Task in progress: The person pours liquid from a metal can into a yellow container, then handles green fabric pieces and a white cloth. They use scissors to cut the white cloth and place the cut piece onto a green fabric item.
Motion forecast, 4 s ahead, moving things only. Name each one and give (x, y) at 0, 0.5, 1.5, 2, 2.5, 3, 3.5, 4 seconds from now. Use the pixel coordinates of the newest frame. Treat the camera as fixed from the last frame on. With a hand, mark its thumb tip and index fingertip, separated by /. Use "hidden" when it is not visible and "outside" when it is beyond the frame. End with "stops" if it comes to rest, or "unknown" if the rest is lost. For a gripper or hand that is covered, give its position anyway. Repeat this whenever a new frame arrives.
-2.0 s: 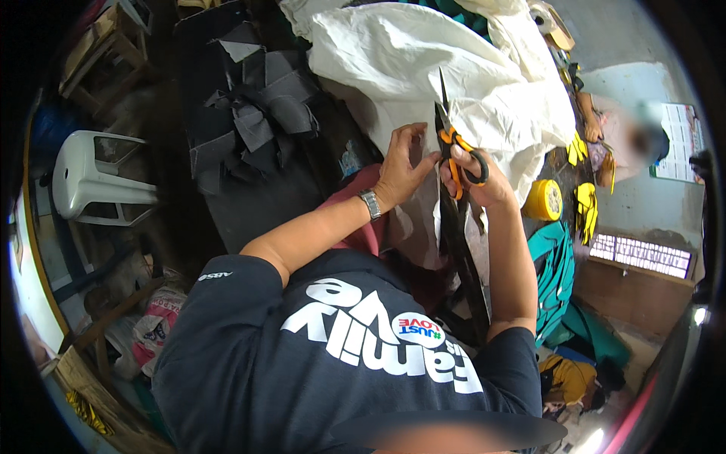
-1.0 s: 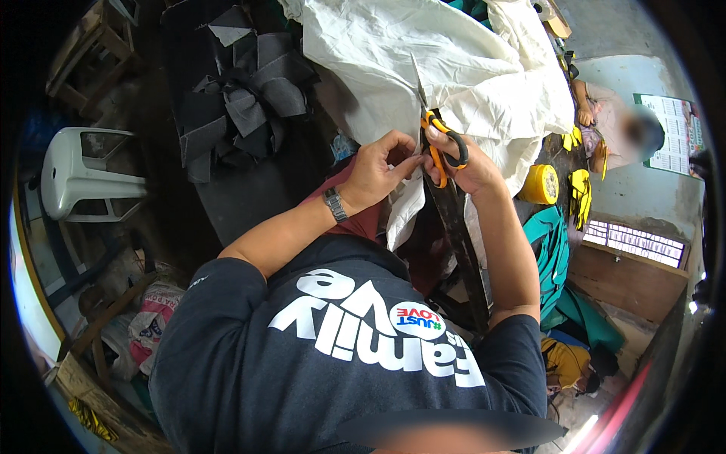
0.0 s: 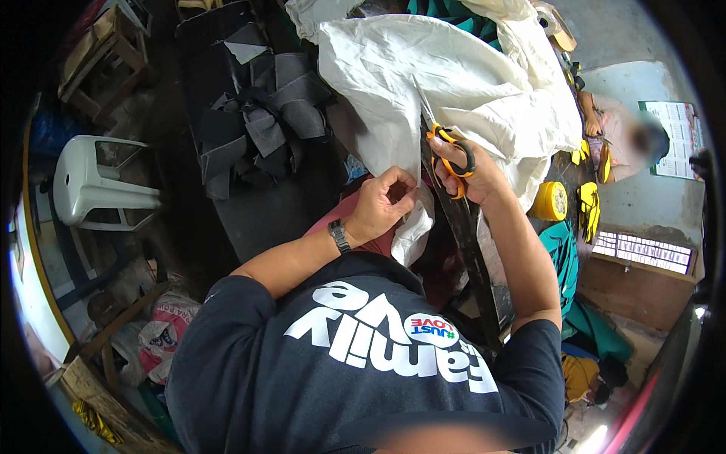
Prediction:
orange and black scissors: (438, 134) (432, 110) (434, 110) (434, 110) (431, 106) (424, 101) (424, 100) (420, 86)
large white cloth: (467, 85) (471, 81) (486, 83) (493, 85) stops
left hand: (416, 194)/(412, 189) (411, 202)/(407, 199) (401, 144)/(405, 125) (392, 26)/(403, 15) (378, 9)/outside (387, 28)/(396, 5) (379, 30)/(384, 25) (382, 37)/(387, 36)
right hand: (432, 133)/(434, 152) (428, 104)/(430, 127) (432, 121)/(425, 114) (444, 127)/(423, 117) (436, 128)/(417, 103) (433, 111)/(411, 94) (428, 116)/(411, 95) (423, 98)/(404, 83)

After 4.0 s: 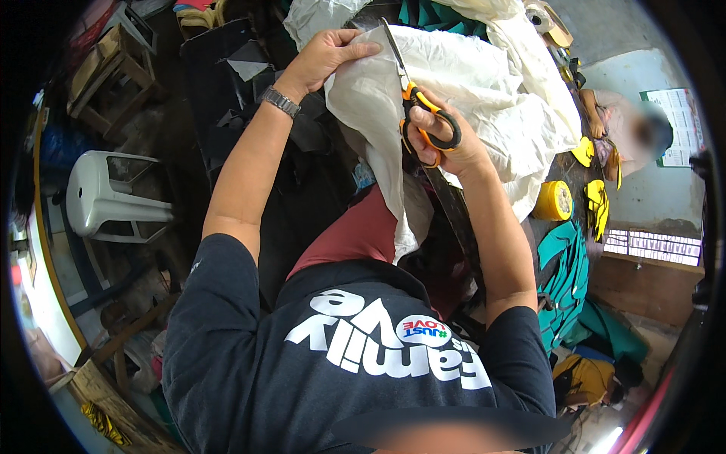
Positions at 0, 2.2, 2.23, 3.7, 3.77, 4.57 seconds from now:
large white cloth: (485, 91) hidden hidden (507, 141) (491, 138) (499, 111)
smaller white cloth piece: hidden (454, 177) (474, 203) (532, 280) (536, 282) (517, 269)
right hand: (412, 107)/(397, 93) (534, 292)/(551, 274) (535, 292)/(552, 274) (584, 283)/(608, 291) (590, 288)/(616, 307) (534, 97)/(576, 65)

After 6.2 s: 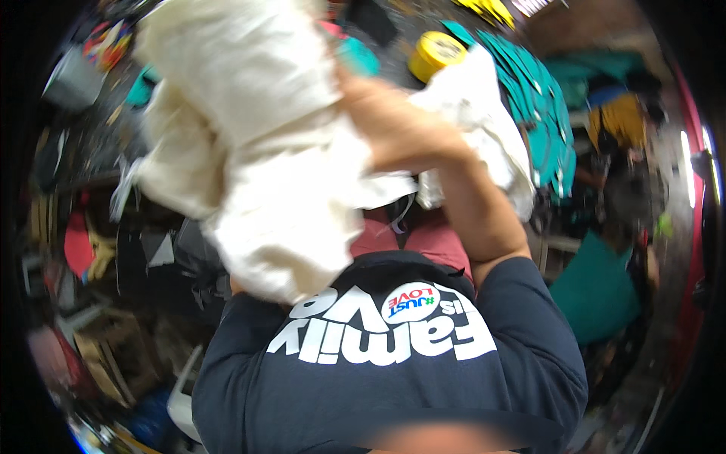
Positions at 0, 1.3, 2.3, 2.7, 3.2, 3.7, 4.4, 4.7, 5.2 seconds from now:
large white cloth: (261, 142) (497, 338) hidden hidden hidden hidden hidden hidden hidden
smaller white cloth piece: (482, 125) (482, 125) (482, 125) (459, 137) (451, 160) (418, 171) (428, 172) (386, 145) (411, 159)
left hand: (199, 148)/(189, 122) (503, 263)/(514, 258) (465, 270)/(478, 253) (451, 135)/(451, 105) (353, 251)/(360, 236) (304, 219)/(302, 204) (390, 135)/(368, 131) (322, 75)/(310, 65) (346, 126)/(343, 114)
right hand: (342, 160)/(309, 48) (503, 370)/(498, 364) (553, 264)/(567, 267) (503, 159)/(530, 134) (530, 159)/(545, 141) (482, 122)/(498, 87) (489, 127)/(508, 101) (459, 107)/(476, 78) (478, 122)/(493, 93)

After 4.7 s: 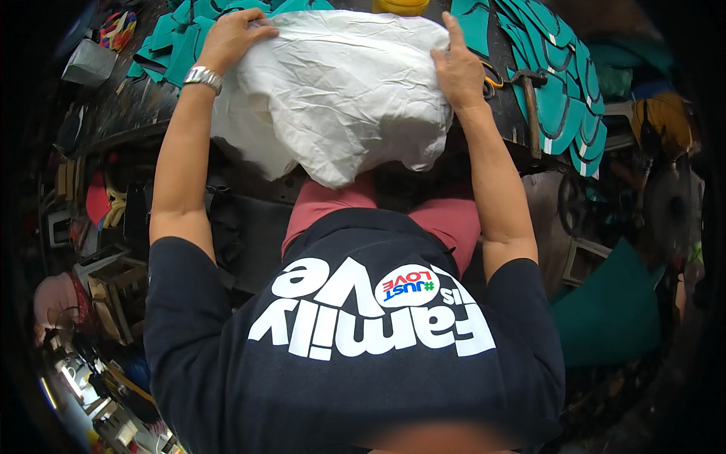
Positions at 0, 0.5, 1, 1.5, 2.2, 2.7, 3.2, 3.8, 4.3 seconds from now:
orange and black scissors: (490, 79) (490, 79) (490, 79) (490, 79) (490, 79) (490, 79) (490, 79) (490, 79) (489, 60)
smaller white cloth piece: (346, 96) (365, 109) (371, 111) (359, 115) (326, 92) (335, 98) (352, 103) (371, 103) (368, 102)
pile of green fabric pieces: (187, 40) (187, 40) (222, 39) (217, 42) stops
left hand: (274, 33)/(264, 26) (285, 76)/(281, 66) (287, 65)/(288, 38) (259, 60)/(259, 43) (244, 28)/(246, 23) (301, 43)/(296, 26) (347, 90)/(352, 58) (381, 84)/(384, 52) (386, 96)/(397, 62)
right hand: (435, 52)/(453, 18) (463, 71)/(480, 36) (470, 74)/(491, 44) (447, 81)/(460, 45) (444, 81)/(457, 46) (431, 70)/(447, 32) (440, 105)/(473, 69) (458, 80)/(470, 44) (494, 77)/(462, 48)

